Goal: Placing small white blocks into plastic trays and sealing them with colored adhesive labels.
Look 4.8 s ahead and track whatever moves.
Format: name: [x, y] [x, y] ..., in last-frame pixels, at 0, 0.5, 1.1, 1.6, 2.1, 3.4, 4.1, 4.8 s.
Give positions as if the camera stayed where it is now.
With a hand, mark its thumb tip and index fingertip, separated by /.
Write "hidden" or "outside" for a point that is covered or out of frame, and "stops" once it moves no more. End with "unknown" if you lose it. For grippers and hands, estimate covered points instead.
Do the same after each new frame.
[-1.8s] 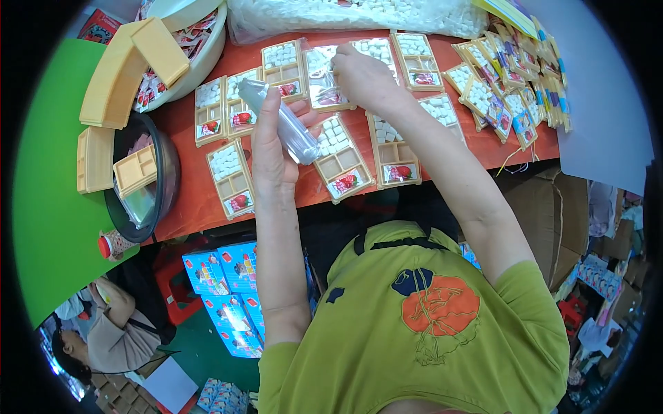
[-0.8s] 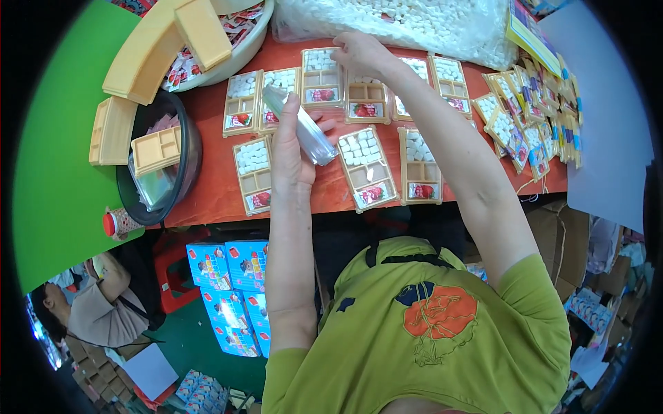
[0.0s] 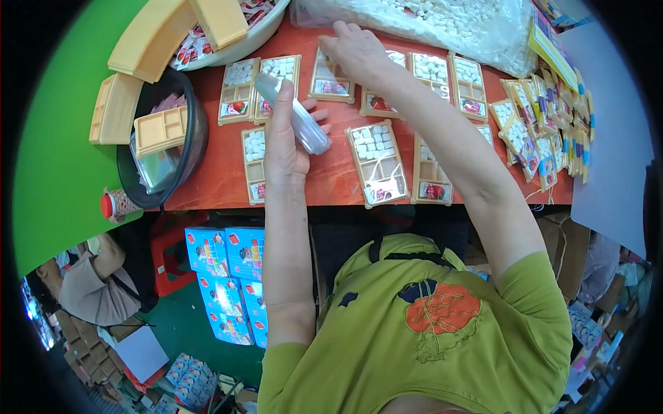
stack of clear plastic lids: [295, 114] [288, 136] [284, 150] [246, 140] [265, 119] [251, 142] [185, 167] [142, 151]
single clear plastic lid: hidden hidden hidden [310, 98] [282, 81] [284, 94] stops
left hand: [284, 84]/[297, 93] [268, 114]/[309, 114] [267, 126]/[310, 126] [221, 117]/[245, 113] [271, 82]/[290, 81] [226, 124]/[275, 116] [185, 144]/[181, 140] [153, 132]/[117, 150]
right hand: [335, 52]/[327, 37] [302, 147]/[299, 153] [295, 157]/[294, 165] [307, 93]/[309, 99] [311, 73]/[315, 71] [262, 153]/[263, 159] [286, 100]/[286, 110] [275, 91]/[272, 97]

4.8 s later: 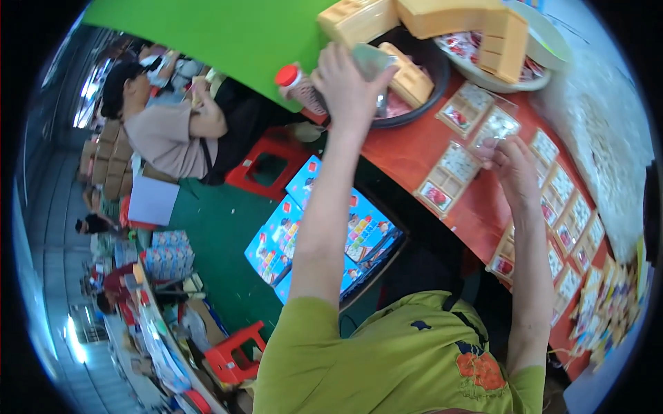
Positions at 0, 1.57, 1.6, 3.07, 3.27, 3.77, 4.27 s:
single clear plastic lid: [494, 131] [465, 106] [466, 106] [462, 117] stops
left hand: [390, 71]/[349, 51] [467, 125]/[455, 104] [468, 125]/[456, 104] [449, 194]/[436, 164] [454, 186]/[446, 160] [507, 202]/[508, 169] [585, 263]/[587, 246]
right hand: [499, 138]/[493, 140] [488, 112]/[485, 108] [491, 113]/[490, 107] [481, 137]/[482, 123] [485, 154]/[487, 144] [559, 219]/[565, 206] unknown

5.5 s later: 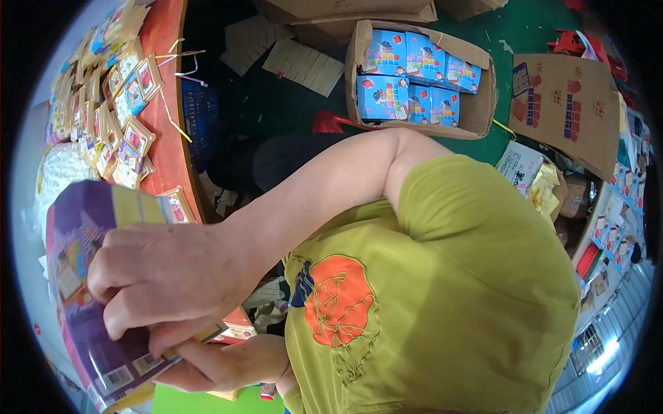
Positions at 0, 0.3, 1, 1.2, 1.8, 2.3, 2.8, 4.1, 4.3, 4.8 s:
sheet of colored labels: [116, 285] [198, 190] [275, 164] [261, 162] [253, 169] [256, 174] [265, 168] [270, 160] [268, 158] [269, 154]
left hand: [166, 319]/[128, 312] [256, 277]/[214, 230] [241, 183]/[236, 168] [227, 187]/[222, 173] [228, 198]/[222, 184] [246, 188]/[246, 178] [256, 192]/[260, 186] [264, 195]/[267, 190] [266, 194]/[269, 187] [274, 194]/[277, 188]
right hand: [160, 347]/[124, 335] [277, 268]/[261, 238] [248, 181]/[245, 172] [230, 189]/[228, 180] [233, 201]/[233, 193] [254, 179]/[248, 176] [266, 187]/[260, 185] [274, 192]/[270, 190] [273, 186]/[268, 183] [278, 191]/[274, 187]

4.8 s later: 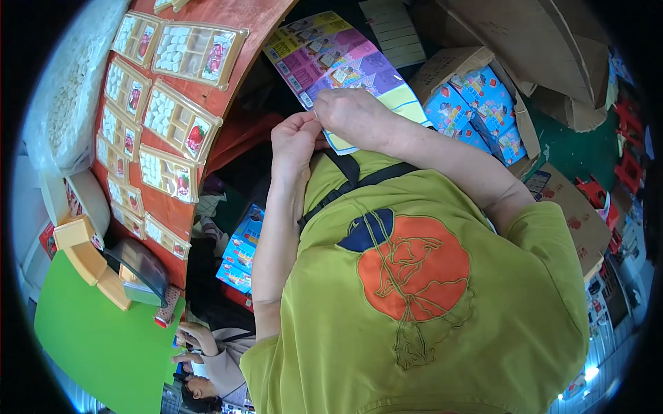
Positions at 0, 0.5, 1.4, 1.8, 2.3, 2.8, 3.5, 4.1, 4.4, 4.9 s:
sheet of colored labels: [344, 78] [338, 79] [332, 88] [334, 83] outside hidden hidden hidden [83, 47] [83, 47]
purple adhesive label strip: hidden [349, 90] [344, 81] [354, 80] [562, 52] [443, 3] [224, 111] [186, 198] [175, 192] [168, 170]
left hand: [319, 117]/[325, 113] [318, 110]/[323, 112] [327, 113]/[333, 111] [314, 76]/[324, 73] [354, 73]/[349, 63] unknown
right hand: [328, 117]/[327, 111] [322, 104]/[324, 100] [350, 86]/[345, 79] [361, 78]/[355, 70] [599, 64]/[594, 54] outside [248, 126]/[220, 123] [173, 152]/[174, 145] [168, 170]/[147, 147] [160, 145]/[156, 142]

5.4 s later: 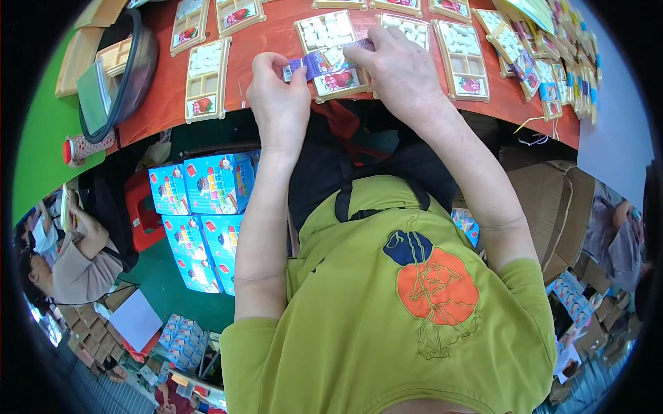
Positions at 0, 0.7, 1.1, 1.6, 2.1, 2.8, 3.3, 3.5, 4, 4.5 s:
tan tray of white blocks: [333, 55] [304, 92] [297, 107] [322, 109] [358, 177] [391, 216] [412, 57] [538, 48] [515, 58] [515, 58]
purple adhesive label strip: [331, 59] [305, 97] [309, 124] [331, 129] [362, 143] [379, 178] [416, 81] [534, 59] [523, 64] [523, 64]
left hand: [300, 67]/[283, 65] [295, 105]/[303, 102] [291, 142]/[299, 125] [321, 141]/[322, 127] [319, 157]/[298, 144] [386, 200]/[381, 178] [376, 108]/[352, 70] [372, 101]/[371, 89] [381, 100]/[384, 89] [407, 110]/[409, 81]
right hand: [367, 60]/[353, 49] [351, 96]/[325, 82] [339, 94]/[325, 75] [362, 122]/[347, 111] [373, 177]/[384, 149] [403, 203]/[399, 174] [452, 78]/[466, 42] [550, 60]/[563, 51] [554, 92]/[560, 86] [483, 88]/[489, 71]

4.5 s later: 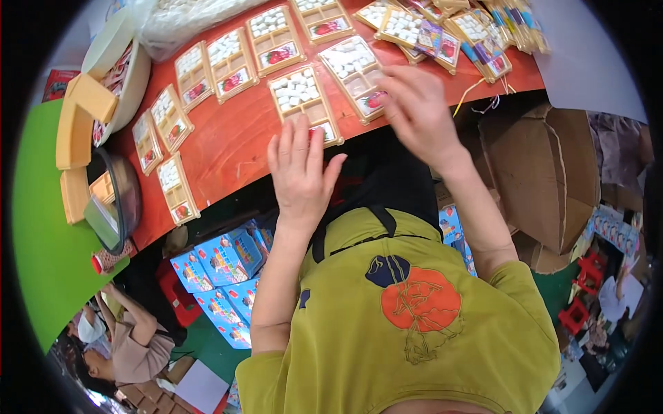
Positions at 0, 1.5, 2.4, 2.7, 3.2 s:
left hand: [333, 153]/[319, 130] outside outside outside outside
right hand: [390, 96]/[386, 76] outside outside outside outside

